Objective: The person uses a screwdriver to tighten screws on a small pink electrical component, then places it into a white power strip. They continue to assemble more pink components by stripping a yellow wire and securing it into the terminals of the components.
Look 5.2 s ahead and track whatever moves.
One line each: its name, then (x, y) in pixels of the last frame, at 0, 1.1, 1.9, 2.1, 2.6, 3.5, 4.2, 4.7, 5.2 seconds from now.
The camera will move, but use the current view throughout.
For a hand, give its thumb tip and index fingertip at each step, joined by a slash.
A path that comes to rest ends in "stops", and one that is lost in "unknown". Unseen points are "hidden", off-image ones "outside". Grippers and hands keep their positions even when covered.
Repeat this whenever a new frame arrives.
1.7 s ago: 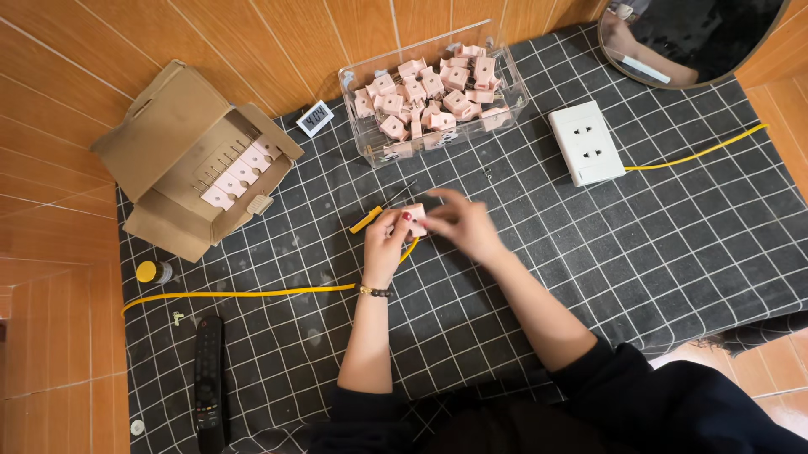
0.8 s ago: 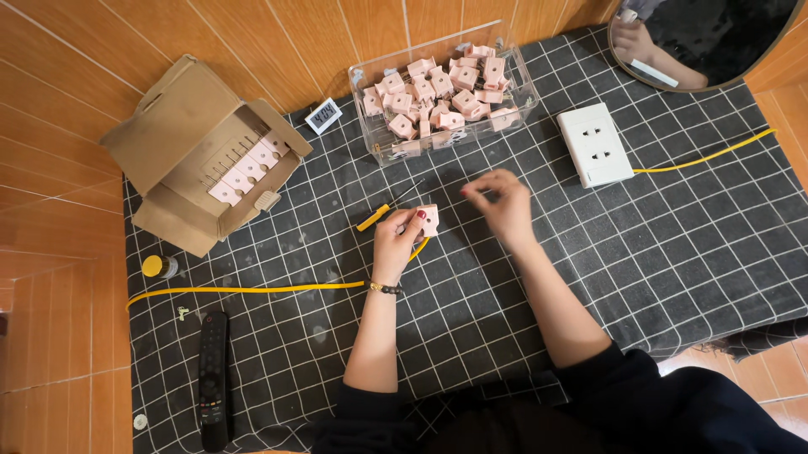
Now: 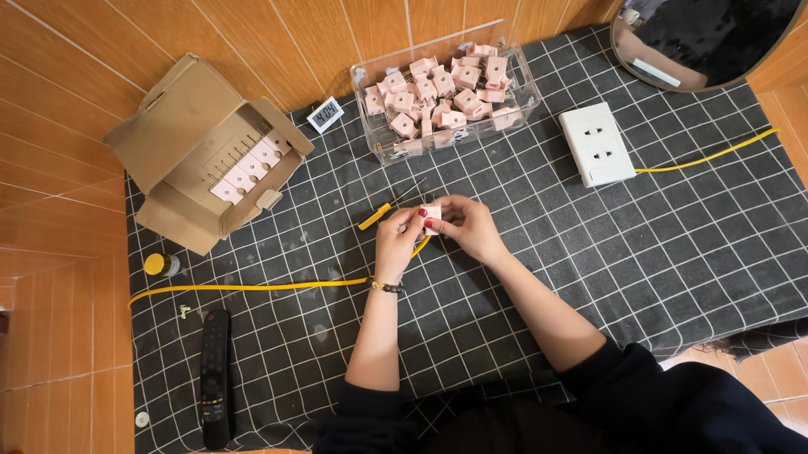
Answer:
right hand: (423, 224)/(430, 207) (468, 205)/(467, 196) (465, 199)/(468, 199) (449, 205)/(449, 204) (434, 213)/(431, 221) (417, 226)/(420, 208) stops

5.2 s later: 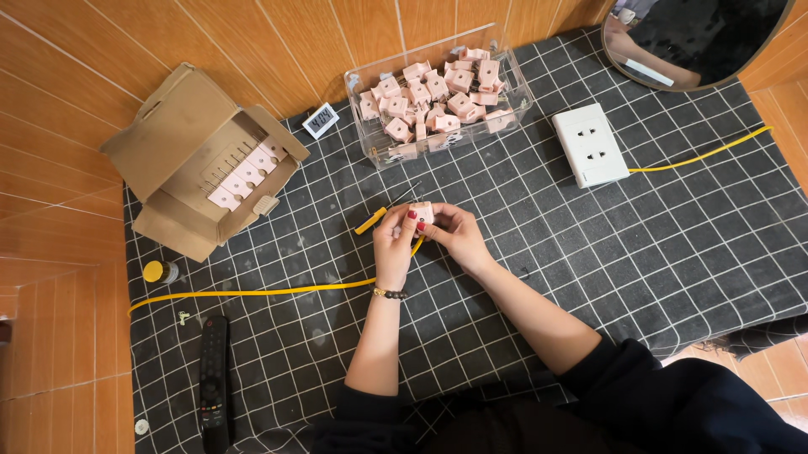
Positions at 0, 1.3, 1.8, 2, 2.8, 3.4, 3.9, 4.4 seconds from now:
pink plug with yellow cord: (422, 216) (419, 219) (419, 216) (419, 215) (436, 204) (469, 173) (462, 176) (459, 180)
yellow-handled screwdriver: (379, 214) (379, 214) (379, 214) (379, 214) (390, 217) (399, 219) (413, 222) (409, 218)
left hand: (413, 211)/(417, 205) (411, 209)/(418, 203) (410, 209)/(416, 203) (411, 209)/(419, 204) (394, 219)/(389, 203) (402, 219)/(402, 209) (415, 224)/(414, 215) (410, 221)/(413, 211)
right hand: (414, 226)/(417, 211) (428, 215)/(419, 213) (417, 226)/(416, 213) (416, 226)/(420, 214) (428, 213)/(429, 199) (465, 180)/(467, 176) (458, 185)/(461, 177) (451, 193)/(461, 182)

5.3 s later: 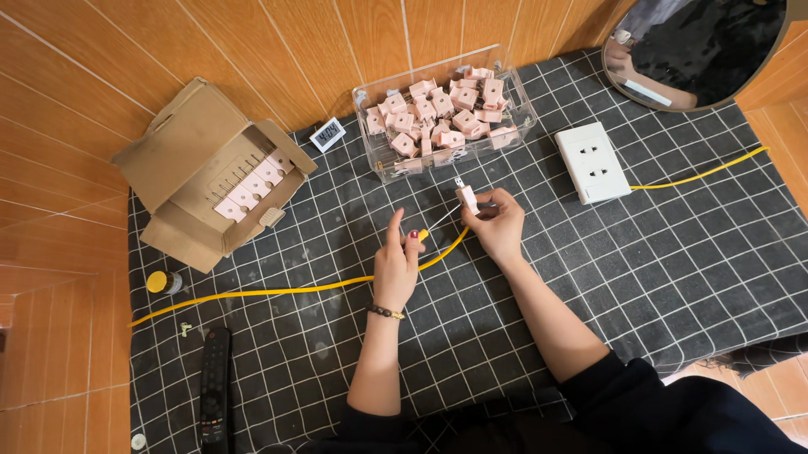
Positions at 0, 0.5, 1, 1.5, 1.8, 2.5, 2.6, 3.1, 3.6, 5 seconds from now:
pink plug with yellow cord: (467, 198) (464, 202) (464, 201) (463, 200) (463, 201) (463, 198) (465, 198) (464, 200) (462, 204) (453, 238)
yellow-handled screwdriver: (420, 236) (415, 229) (416, 233) (416, 231) (415, 234) (415, 231) (414, 230) (415, 234) (416, 234) (381, 229)
left hand: (414, 236)/(403, 210) (415, 236)/(417, 218) (409, 233)/(407, 217) (412, 234)/(421, 222) (407, 232)/(407, 213) (416, 235)/(421, 222) (405, 229)/(396, 208) (420, 236)/(420, 223) (415, 238)/(421, 224) (451, 247)/(441, 223)
right hand: (463, 208)/(474, 199) (460, 209)/(471, 199) (461, 210)/(469, 199) (461, 209)/(470, 199) (461, 211)/(469, 200) (459, 208)/(467, 198) (462, 208)/(468, 197) (461, 210)/(469, 197) (459, 214)/(467, 201) (448, 222)/(447, 231)

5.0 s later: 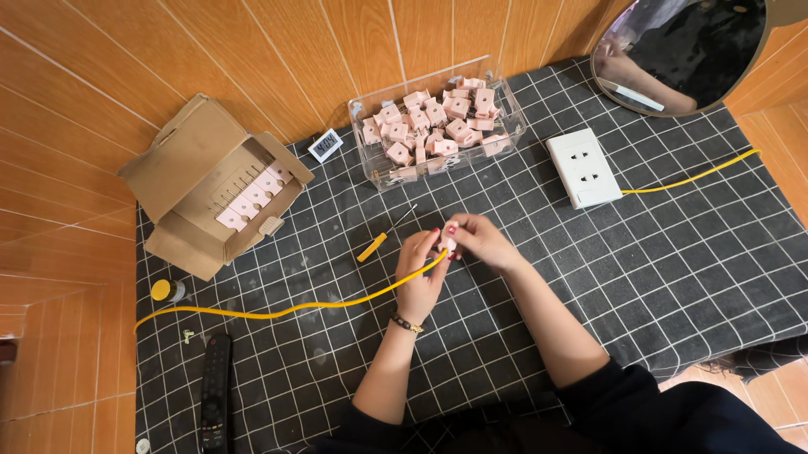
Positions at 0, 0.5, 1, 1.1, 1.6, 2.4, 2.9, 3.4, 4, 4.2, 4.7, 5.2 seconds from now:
pink plug with yellow cord: (448, 243) (423, 247) (415, 238) (414, 238) (417, 238) (420, 232) stops
white power strip: (583, 168) (580, 166) (523, 191) (474, 213) (438, 241) (437, 231) stops
left hand: (446, 252)/(435, 229) (418, 238)/(419, 235) (412, 236)/(410, 229) (413, 236)/(409, 225) (433, 240)/(423, 227) (438, 253)/(407, 206) (437, 251)/(406, 206) (437, 250)/(406, 204) (439, 252)/(414, 212) (439, 251)/(412, 206) stops
right hand: (443, 228)/(443, 237) (550, 174)/(589, 158) (516, 220)/(532, 174) (484, 244)/(482, 193) (431, 276)/(424, 215) (438, 262)/(440, 195) (440, 260)/(443, 191) (439, 260)/(440, 193) (440, 259)/(438, 203) (439, 260)/(440, 197) stops

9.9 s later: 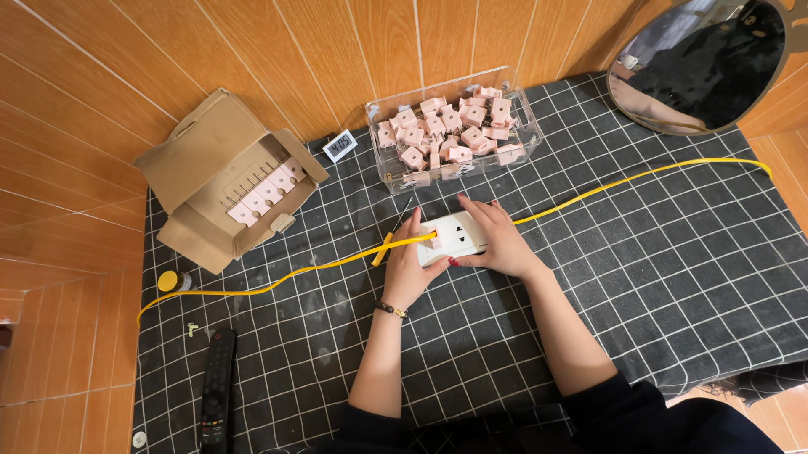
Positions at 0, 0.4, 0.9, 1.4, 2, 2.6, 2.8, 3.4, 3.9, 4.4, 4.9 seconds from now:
pink plug with yellow cord: (433, 238) (433, 238) (433, 238) (433, 238) (433, 238) (433, 238) (433, 238) (437, 238) (469, 226) (464, 230) (459, 231)
left hand: (448, 258)/(419, 209) (450, 259)/(428, 217) (450, 257)/(423, 211) (448, 257)/(417, 208) (449, 257)/(412, 208) (450, 259)/(427, 219) (450, 258)/(421, 210) (450, 267)/(435, 223) (454, 261)/(435, 222) (453, 261)/(430, 219) (450, 258)/(422, 210)
right hand: (450, 266)/(458, 197) (450, 266)/(451, 209) (450, 267)/(452, 206) (451, 266)/(455, 200) (451, 266)/(462, 194) (450, 266)/(452, 209) (450, 267)/(454, 202) (433, 248)/(436, 229) (462, 234)/(463, 219) (458, 240)/(458, 220) (455, 264)/(463, 197)

